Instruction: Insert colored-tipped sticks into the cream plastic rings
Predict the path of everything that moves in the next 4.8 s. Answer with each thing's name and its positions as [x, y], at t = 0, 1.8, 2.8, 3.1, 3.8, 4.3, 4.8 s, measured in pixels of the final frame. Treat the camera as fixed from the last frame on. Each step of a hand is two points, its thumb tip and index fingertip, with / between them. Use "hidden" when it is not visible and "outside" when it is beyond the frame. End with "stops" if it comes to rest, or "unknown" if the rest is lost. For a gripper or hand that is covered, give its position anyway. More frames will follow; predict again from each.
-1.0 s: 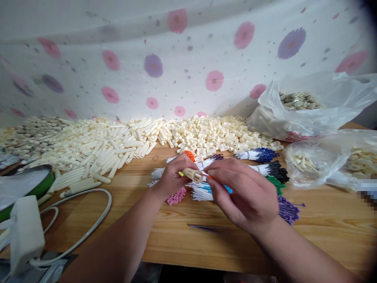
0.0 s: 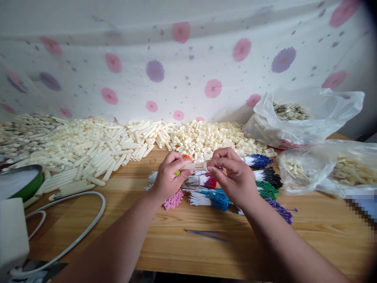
cream plastic tube: [194, 166] hidden [190, 167] [188, 172] [191, 176] stops
yellow-tipped stick: hidden hidden [197, 174] [200, 174] [209, 177] [208, 177] [203, 179]
right hand: [209, 167]/[207, 170] [186, 165]/[185, 166] [203, 170]/[202, 172] unknown

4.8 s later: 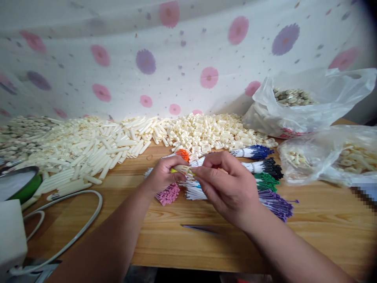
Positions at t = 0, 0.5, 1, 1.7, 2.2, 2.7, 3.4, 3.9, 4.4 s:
cream plastic tube: [185, 171] [185, 167] [182, 163] [163, 157] [172, 155] [179, 161] [177, 164] [183, 172] [185, 172]
pink-tipped stick: hidden hidden hidden hidden [184, 173] [185, 173] [217, 163] [201, 179] [196, 178]
left hand: [187, 177]/[189, 171] [187, 174]/[188, 165] [186, 167]/[184, 162] [163, 149]/[171, 154] [180, 160]/[178, 160] [190, 169]/[188, 172] [189, 165]/[186, 167] [192, 172]/[190, 172] [191, 172]/[190, 172]
right hand: [202, 177]/[193, 176] [201, 170]/[197, 175] [198, 167]/[192, 167] [171, 183]/[174, 186] [197, 169]/[198, 172] [202, 165]/[196, 160] [242, 168]/[242, 169] [212, 185]/[199, 187] [202, 184]/[193, 181]

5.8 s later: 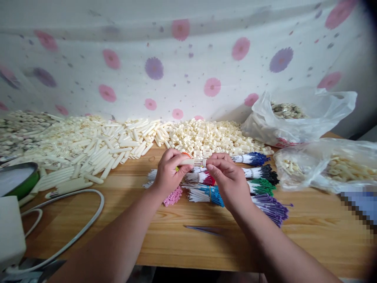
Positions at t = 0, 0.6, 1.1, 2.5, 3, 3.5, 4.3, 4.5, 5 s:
cream plastic tube: [191, 162] [191, 161] [182, 155] [187, 163] [184, 164] [188, 175] [192, 174] [192, 175] [197, 168]
dark purple-tipped stick: hidden hidden hidden [200, 165] [194, 179] [231, 179] [207, 180] [206, 175] [208, 170]
left hand: [192, 164]/[191, 159] [192, 163]/[191, 160] [188, 158]/[184, 161] [198, 170]/[195, 176] [201, 173]/[198, 178] [198, 172]/[197, 176] [196, 173]/[196, 177] [196, 173]/[195, 173] [195, 170]/[197, 167]
right hand: [207, 165]/[204, 165] [207, 164]/[203, 162] [215, 156]/[210, 158] [204, 168]/[199, 159] [204, 170]/[203, 171] [243, 193]/[236, 193] [216, 188]/[211, 187] [212, 182]/[209, 180] [213, 169]/[211, 170]

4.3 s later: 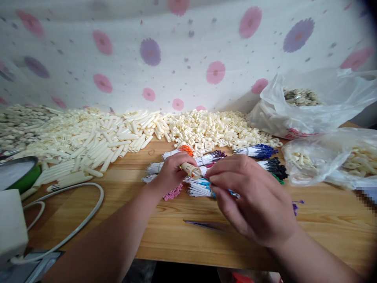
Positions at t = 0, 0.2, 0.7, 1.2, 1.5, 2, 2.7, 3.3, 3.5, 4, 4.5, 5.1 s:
cream plastic tube: [191, 169] [192, 169] [196, 163] [196, 158] [193, 156] [192, 156] [194, 159] [186, 162] [190, 162] [191, 168] [193, 169] [192, 171]
dark purple-tipped stick: [206, 178] [206, 172] [208, 165] hidden hidden hidden hidden hidden hidden hidden hidden hidden
metal tweezers: [202, 224] [202, 224] [202, 224] [202, 224] [202, 224] [202, 224] [202, 224] [200, 228] [283, 182] [238, 181] [241, 184] [242, 182]
left hand: [195, 168]/[196, 171] [196, 167]/[195, 168] [194, 164]/[196, 161] [195, 161]/[194, 158] [194, 160]/[193, 153] [194, 159]/[192, 153] [191, 159]/[195, 162] [180, 160]/[189, 174] [185, 164]/[189, 177] [186, 165]/[193, 175] [188, 167]/[194, 175] [189, 168]/[195, 178]
right hand: [217, 187]/[210, 188] [212, 179]/[208, 177] [214, 165]/[211, 166] [212, 161]/[206, 161] [211, 159]/[206, 160] [212, 158]/[208, 159] [222, 167]/[214, 163] [216, 227]/[209, 234] [235, 187]/[246, 188] [217, 182]/[214, 180] [219, 182]/[215, 180] [219, 182]/[217, 182]

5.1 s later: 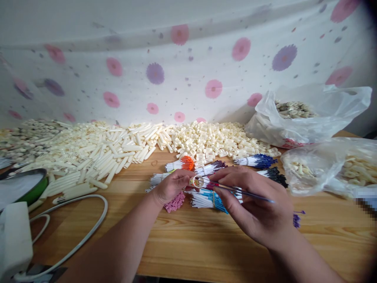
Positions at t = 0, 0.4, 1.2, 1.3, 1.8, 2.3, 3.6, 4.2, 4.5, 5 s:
cream plastic tube: [196, 182] [198, 180] [191, 169] [186, 169] [190, 177] [199, 183] [207, 193] [192, 171] [190, 169] [188, 168]
metal tweezers: [240, 191] [238, 191] [246, 197] [217, 223] [199, 234] stops
red-tipped stick: hidden hidden hidden hidden hidden hidden hidden [217, 172] [205, 183] [198, 181]
left hand: [193, 179]/[198, 188] [195, 179]/[198, 183] [188, 180]/[195, 181] [192, 181]/[193, 182] [204, 183]/[204, 185] [207, 191]/[205, 191] [198, 189]/[211, 185] [198, 176]/[200, 181] [201, 180]/[198, 188] [204, 179]/[200, 184]
right hand: [221, 191]/[218, 191] [220, 191]/[215, 189] [233, 202]/[229, 202] [224, 222]/[221, 226] [219, 182]/[217, 187] [222, 173]/[219, 175] [219, 173]/[218, 175] [232, 165]/[227, 170] [222, 173]/[217, 179] [212, 172]/[207, 168]

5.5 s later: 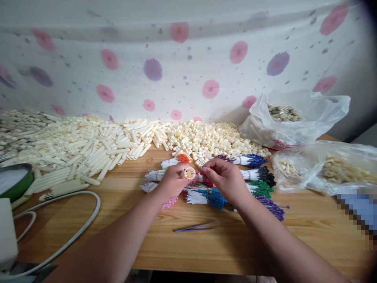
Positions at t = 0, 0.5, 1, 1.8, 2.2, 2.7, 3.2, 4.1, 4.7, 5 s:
cream plastic tube: [188, 174] [184, 174] [187, 178] [194, 168] [194, 166] [187, 162] [193, 176] [191, 172] [183, 163] [180, 165]
red-tipped stick: [199, 175] [234, 175] [202, 182] [205, 170] hidden hidden hidden hidden hidden hidden
light blue-tipped stick: hidden hidden hidden hidden hidden hidden hidden [220, 189] [189, 179] [190, 180]
left hand: [198, 176]/[195, 179] [191, 171]/[192, 174] [193, 174]/[194, 178] [193, 173]/[193, 170] [195, 171]/[192, 166] [189, 165]/[188, 169] [204, 187]/[200, 195] [204, 183]/[204, 186] [197, 172]/[195, 179] [198, 175]/[195, 181]
right hand: [201, 170]/[203, 174] [248, 182]/[243, 179] [213, 188]/[206, 190] [208, 172]/[205, 173] [206, 168]/[204, 170] [217, 164]/[214, 166] [220, 191]/[219, 192] [235, 179]/[235, 184] [205, 170]/[200, 164] [202, 174]/[199, 169]

